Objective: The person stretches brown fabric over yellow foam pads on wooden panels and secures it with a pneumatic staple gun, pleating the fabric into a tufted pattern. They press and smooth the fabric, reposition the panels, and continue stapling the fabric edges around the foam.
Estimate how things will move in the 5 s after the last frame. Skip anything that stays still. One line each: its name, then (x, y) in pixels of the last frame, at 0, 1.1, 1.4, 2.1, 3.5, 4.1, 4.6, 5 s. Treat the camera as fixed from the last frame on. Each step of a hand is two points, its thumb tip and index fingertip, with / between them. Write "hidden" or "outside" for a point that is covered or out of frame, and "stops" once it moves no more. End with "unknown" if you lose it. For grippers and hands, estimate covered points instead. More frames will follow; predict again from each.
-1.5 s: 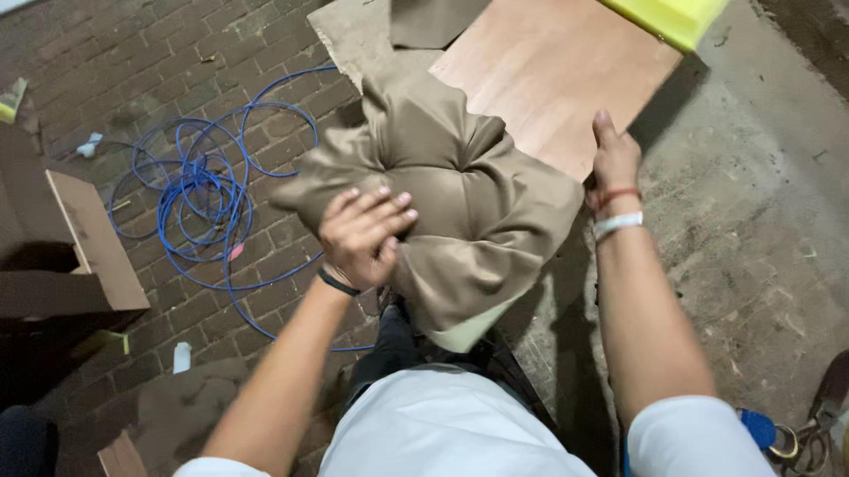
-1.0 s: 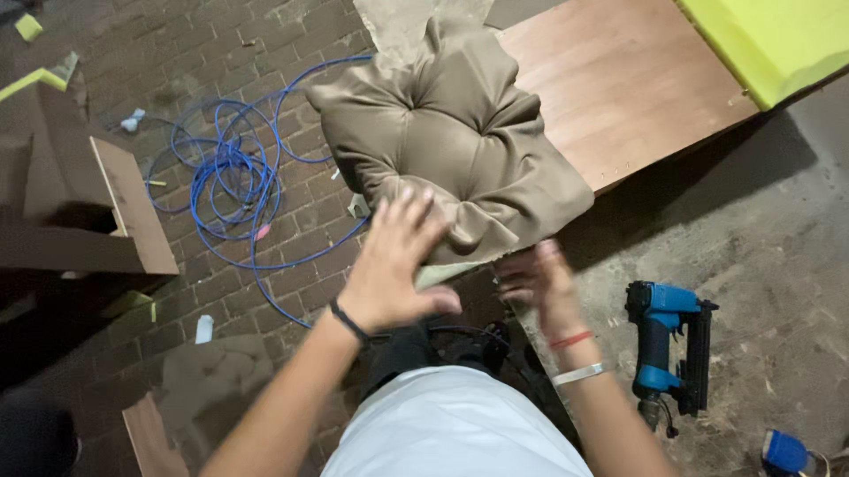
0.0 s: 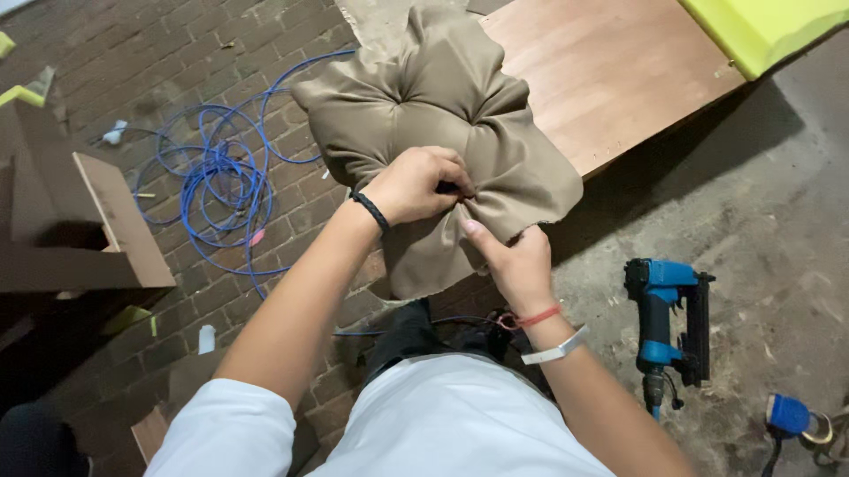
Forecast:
blue pneumatic staple gun: (666, 315) (666, 315) (666, 315) (666, 315) (512, 304) (504, 301) (538, 298) (664, 251)
left hand: (455, 201)/(466, 193) (479, 243)/(495, 232) (478, 193)/(479, 155) (473, 232)/(481, 152) (466, 232)/(484, 159) (460, 233)/(485, 160) (463, 249)/(482, 160) (498, 240)/(500, 155)
right hand: (475, 229)/(480, 231) (504, 257)/(503, 242) (486, 238)/(484, 236) (464, 232)/(459, 214) (515, 289)/(488, 276) (503, 279)/(512, 295) (534, 275)/(509, 273) (627, 262)/(669, 223)

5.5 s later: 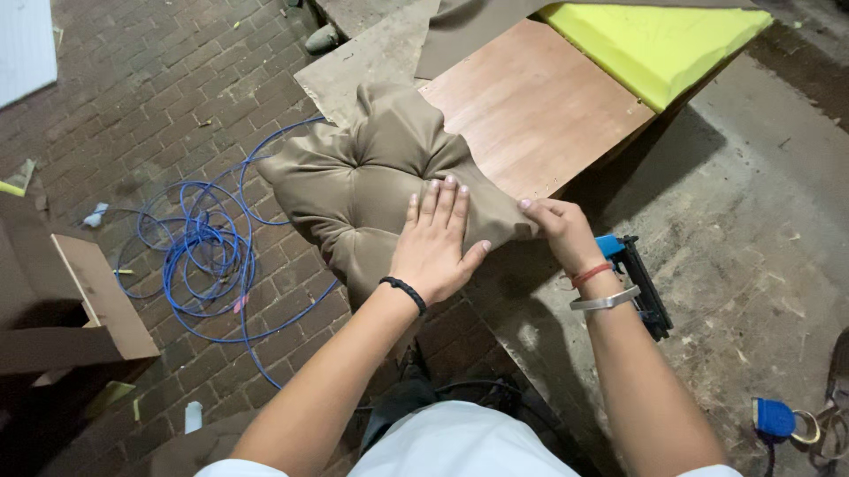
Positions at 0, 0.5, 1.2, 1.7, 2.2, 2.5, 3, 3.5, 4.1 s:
brown tufted fabric cover: (391, 186) (392, 192) (405, 196) stops
blue pneumatic staple gun: (630, 278) (630, 278) (630, 278) (630, 278) (630, 278) (620, 280) (591, 273) (599, 289) (568, 279)
left hand: (488, 245)/(459, 184) (479, 230)/(463, 180) (522, 224)/(512, 169) (520, 222)/(512, 165) (526, 219)/(512, 164) (527, 218)/(513, 164) (528, 217)/(517, 162) (507, 209)/(517, 163) (502, 206)/(514, 163)
right hand: (522, 200)/(522, 223) (519, 201)/(517, 209) (593, 203)/(605, 200) (526, 209)/(518, 222) (527, 200)/(523, 207) (579, 293)/(617, 273) (593, 308)/(589, 263) (590, 271)/(560, 266) (557, 266)/(558, 280)

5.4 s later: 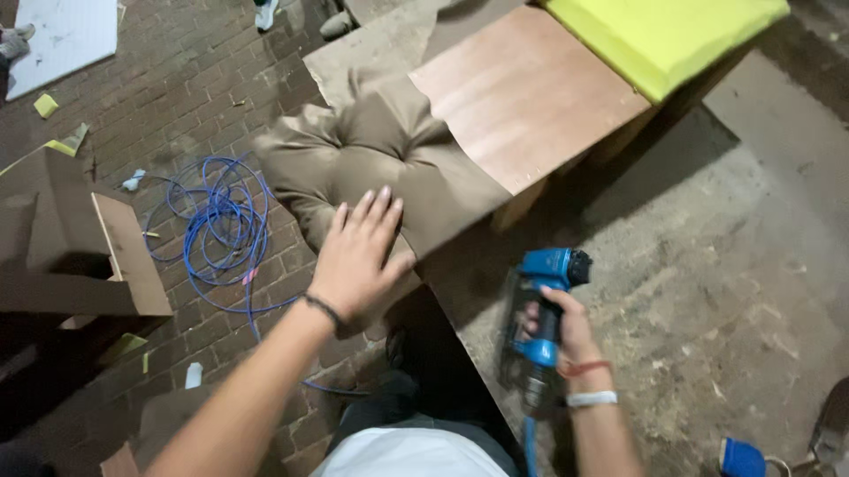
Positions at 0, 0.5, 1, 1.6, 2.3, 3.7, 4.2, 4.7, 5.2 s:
wooden panel with yellow foam: (528, 99) (504, 90) (504, 67) stops
blue pneumatic staple gun: (541, 311) (530, 282) (504, 224) (504, 224) (504, 224) (492, 139) (478, 126) (552, 93) (502, 109)
left hand: (414, 261)/(399, 201) (405, 193)/(407, 176) (417, 166)/(418, 163) (436, 153)/(432, 154) (441, 186)/(445, 151) (455, 185)/(460, 152) (459, 183)/(462, 151) (472, 202)/(459, 158) (474, 198)/(457, 153)
right hand: (545, 289)/(536, 300) (562, 247)/(577, 234) (446, 148)/(445, 108) (447, 171)/(441, 145) (462, 148)/(478, 135) (524, 199)/(536, 201) (509, 177)/(520, 181) (583, 146)/(596, 118) (526, 157)/(546, 160)

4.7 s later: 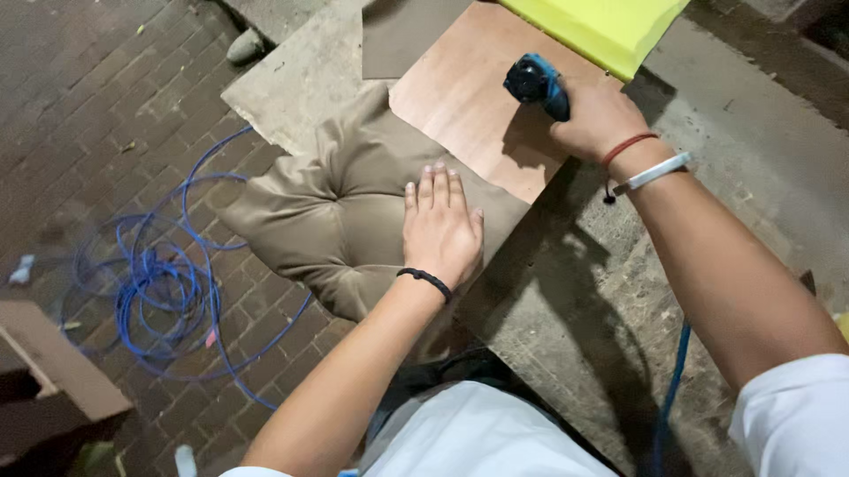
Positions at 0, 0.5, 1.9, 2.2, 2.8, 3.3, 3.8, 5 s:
wooden panel with yellow foam: (484, 99) (484, 99) (484, 99) (484, 99) (463, 114) (539, 181) (594, 197) (568, 167)
brown tufted fabric cover: (378, 219) (371, 211) (369, 206) (363, 206) (396, 233) (592, 321) (645, 333) (644, 404)
blue pneumatic staple gun: (541, 90) (525, 132) (515, 92) (507, 84) (631, 206) stops
left hand: (473, 209)/(445, 167) (469, 203)/(439, 162) (463, 240)/(432, 185) (439, 248)/(404, 195) (310, 178)/(343, 195) (505, 384)/(477, 306) (480, 302)/(494, 282) outside
right hand: (561, 129)/(563, 98) (525, 156)/(544, 155) (488, 126)/(499, 67) (492, 119)/(500, 64) (429, 260)/(440, 229) (520, 384)/(547, 351) (524, 355)/(590, 324) (478, 264)/(523, 204)

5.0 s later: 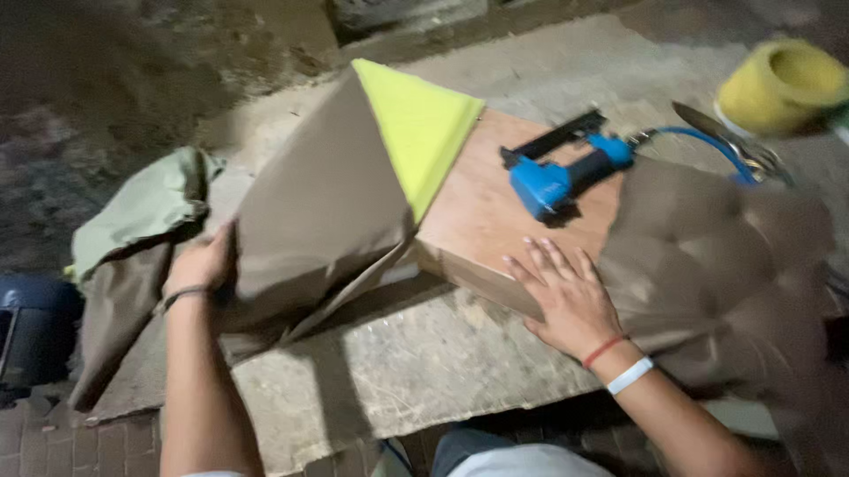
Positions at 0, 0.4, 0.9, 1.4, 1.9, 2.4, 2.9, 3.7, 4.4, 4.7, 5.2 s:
wooden panel with yellow foam: (517, 212) (550, 263) (569, 287) stops
brown tufted fabric cover: (710, 278) (710, 278) (722, 262) (715, 273) (726, 267) (723, 281) (728, 284) (731, 284) (720, 272) (713, 266) (710, 252)
left hand: (227, 224)/(218, 247) (284, 363)/(243, 351) (622, 346)/(645, 333) (744, 297)/(756, 293) (724, 314)/(733, 305) (728, 313)/(747, 307) (726, 347)/(749, 346) (726, 380)/(754, 385) (708, 363)/(763, 322) (713, 312)/(802, 282) (689, 336)/(739, 274)
right hand: (528, 322)/(503, 255) (594, 351)/(592, 338) (713, 348)/(716, 361) (731, 340)/(748, 339) (757, 343)/(751, 337) (707, 382)/(695, 375) (708, 381)/(692, 382) (718, 386)/(724, 378) (688, 350)/(693, 356) (687, 362)/(698, 348) (740, 349)/(732, 366)

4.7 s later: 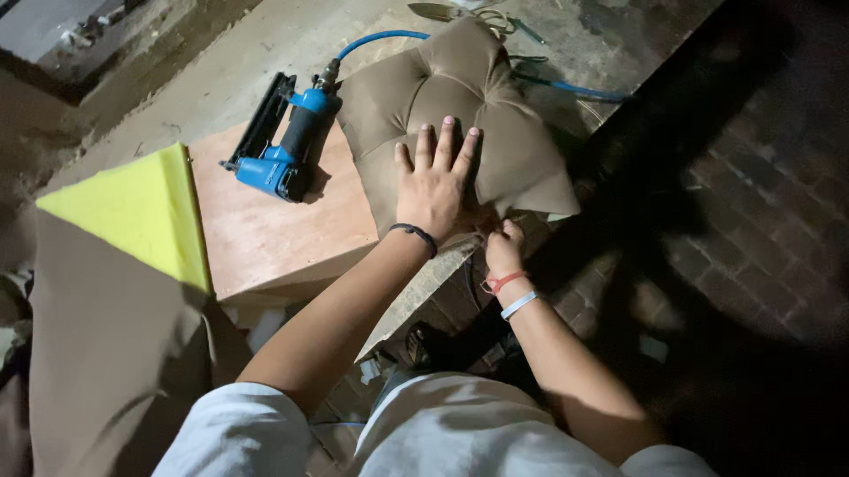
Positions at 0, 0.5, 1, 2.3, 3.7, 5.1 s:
brown tufted fabric cover: (451, 130) (443, 119) (433, 94) (443, 122) (454, 139) (446, 119)
blue pneumatic staple gun: (285, 139) (285, 139) (272, 127) (522, 230) (445, 102) (428, 109)
left hand: (465, 168)/(481, 108) (467, 198)/(464, 126) (468, 179)/(460, 130) (465, 203)/(472, 116) (418, 241)/(420, 259) (395, 224)/(397, 233)
right hand: (486, 219)/(484, 204) (464, 189)/(474, 205) (301, 142)/(253, 118) (537, 246)/(508, 217) (427, 191)/(415, 156) (448, 149)/(444, 76)

